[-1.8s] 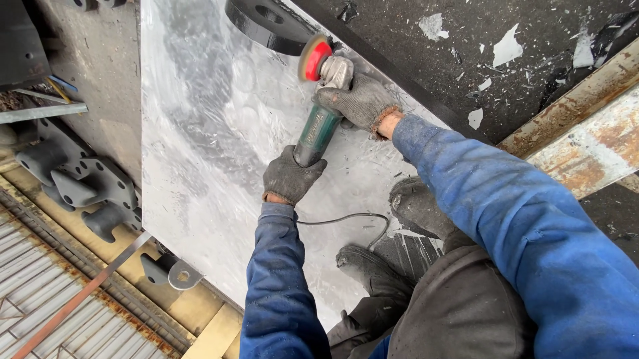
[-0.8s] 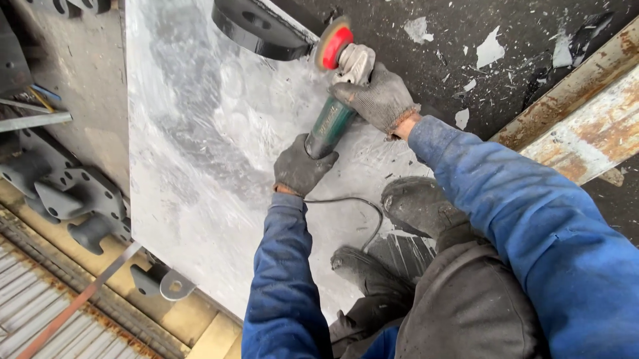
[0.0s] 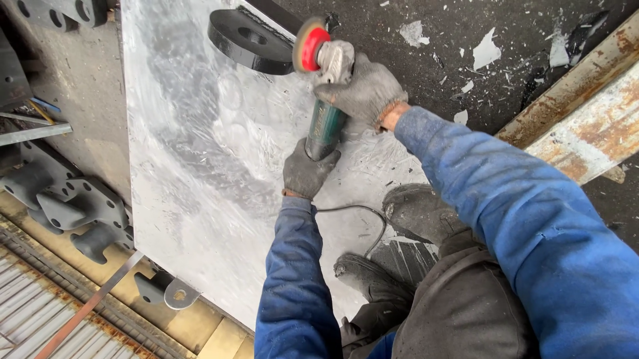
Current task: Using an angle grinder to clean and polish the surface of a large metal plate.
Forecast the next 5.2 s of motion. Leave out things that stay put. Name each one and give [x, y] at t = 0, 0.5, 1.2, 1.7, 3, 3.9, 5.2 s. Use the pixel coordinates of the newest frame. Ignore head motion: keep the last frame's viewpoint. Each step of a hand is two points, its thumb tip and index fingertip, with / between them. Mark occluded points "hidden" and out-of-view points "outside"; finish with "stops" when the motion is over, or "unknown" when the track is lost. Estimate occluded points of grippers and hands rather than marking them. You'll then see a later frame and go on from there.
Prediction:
green angle grinder with red cup brush: [329, 100] [328, 122] [338, 118] [346, 114] [332, 123] [330, 120] [339, 125]
left hand: [337, 155]/[316, 141] [342, 171]/[321, 165] [337, 171]/[317, 156] [342, 169]/[322, 151] [340, 173]/[321, 164] [333, 172]/[314, 160] [348, 174]/[329, 166]
right hand: [321, 91]/[347, 65] [317, 116]/[346, 70] [328, 114]/[344, 81] [336, 110]/[360, 82] [317, 114]/[350, 87] [322, 110]/[336, 74] [318, 122]/[351, 103]

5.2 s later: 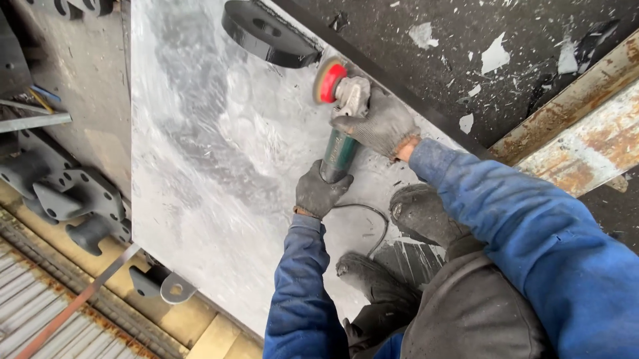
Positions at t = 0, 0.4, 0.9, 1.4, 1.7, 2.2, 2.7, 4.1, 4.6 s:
green angle grinder with red cup brush: [345, 128] [340, 125] [343, 125] [340, 120] [353, 125] [363, 119] [341, 125] [334, 129] [335, 127]
left hand: [352, 178]/[332, 169] [341, 175]/[322, 165] [338, 179]/[322, 162] [336, 175]/[318, 158] [342, 179]/[321, 162] [347, 174]/[326, 156] [346, 177]/[324, 165] [350, 174]/[330, 171] [348, 172]/[327, 167]
right hand: [326, 124]/[359, 107] [324, 113]/[355, 94] [332, 119]/[356, 85] [332, 112]/[354, 76] [349, 121]/[361, 83] [364, 114]/[379, 90] [332, 119]/[348, 78] [317, 121]/[345, 102] [318, 119]/[343, 98]

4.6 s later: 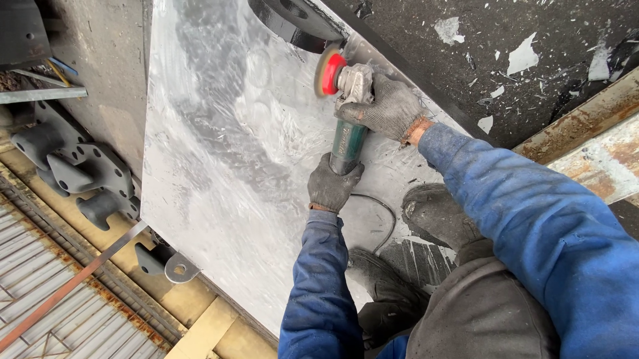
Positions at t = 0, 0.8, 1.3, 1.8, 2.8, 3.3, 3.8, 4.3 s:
left hand: [362, 166]/[340, 160] [347, 163]/[323, 151] [348, 161]/[323, 141] [337, 167]/[313, 157] [336, 172]/[309, 165] [332, 171]/[305, 163] [329, 169]/[303, 159] [339, 184]/[312, 173]
right hand: [335, 110]/[361, 89] [334, 106]/[355, 86] [355, 107]/[361, 65] [337, 98]/[355, 89] [342, 99]/[347, 94] [342, 98]/[347, 95] [339, 95]/[350, 90] [345, 101]/[360, 111]

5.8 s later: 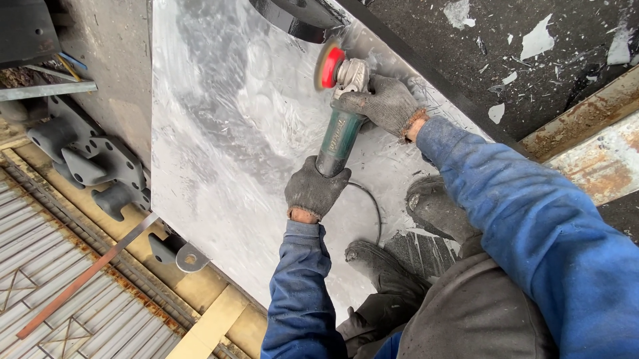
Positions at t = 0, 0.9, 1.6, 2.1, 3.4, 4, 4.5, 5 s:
green angle grinder with red cup brush: [345, 114] [347, 111] [355, 101] [343, 122] [350, 118] stops
left hand: [348, 172]/[324, 168] [344, 170]/[316, 167] [347, 160]/[322, 154] [351, 166]/[324, 158] [350, 177]/[323, 173] [348, 176]/[320, 172] [347, 175]/[319, 170] [357, 170]/[331, 162]
right hand: [335, 101]/[355, 100] [347, 95]/[355, 94] [357, 88]/[359, 63] [340, 120]/[353, 91] [331, 108]/[354, 110] [337, 105]/[352, 112] [351, 93]/[358, 99] [335, 109]/[357, 94]

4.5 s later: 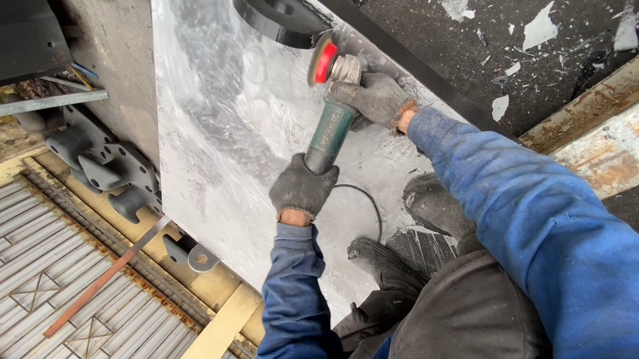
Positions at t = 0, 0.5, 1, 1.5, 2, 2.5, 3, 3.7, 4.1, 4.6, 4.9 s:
green angle grinder with red cup brush: [337, 110] [337, 112] [329, 109] [333, 107] [332, 106] [330, 98] [334, 122] [371, 138] [394, 101] [387, 46] [392, 64]
left hand: [337, 169]/[309, 166] [347, 165]/[322, 158] [343, 155]/[317, 146] [342, 156]/[315, 141] [342, 158]/[315, 143] [339, 151]/[308, 135] [354, 166]/[327, 157] [400, 194]/[388, 189] [408, 176]/[384, 160] [405, 114]/[345, 100] [390, 173]/[352, 169]
right hand: [336, 86]/[344, 93] [321, 104]/[343, 87] [315, 104]/[333, 72] [325, 108]/[340, 61] [325, 113]/[337, 64] [325, 101]/[333, 54] [316, 118]/[335, 86] [349, 157]/[372, 135] [363, 123]/[394, 88] [378, 92]/[389, 34] [410, 17]/[367, 26]

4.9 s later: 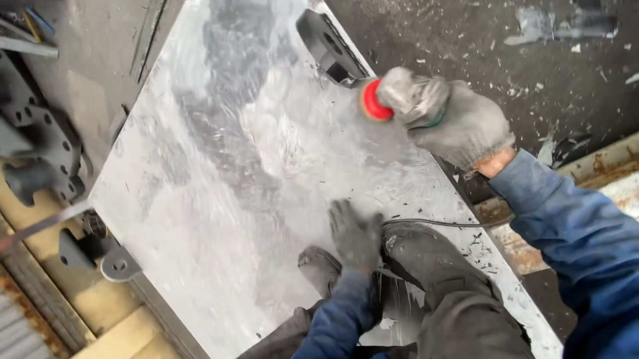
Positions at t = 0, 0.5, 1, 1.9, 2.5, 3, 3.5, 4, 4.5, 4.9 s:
green angle grinder with red cup brush: [429, 108] [465, 124] [428, 84] [417, 85] [423, 83] [411, 77] [413, 75] [408, 81] [404, 64] [436, 62]
left hand: [387, 202]/[346, 187] [484, 210]/[472, 177] [404, 176]/[354, 153] [405, 183]/[358, 156] [405, 184]/[359, 158] [405, 184]/[359, 157] [407, 184]/[359, 158] [408, 184]/[359, 158] [407, 184]/[359, 160] [411, 188]/[362, 160]
right hand: [457, 76]/[422, 68] [435, 139]/[447, 118] [410, 110]/[442, 74] [405, 112]/[433, 77] [407, 109]/[436, 73] [398, 105]/[426, 72] [398, 100]/[429, 69] [393, 106]/[426, 70] [393, 93]/[424, 52] [416, 89]/[448, 48]

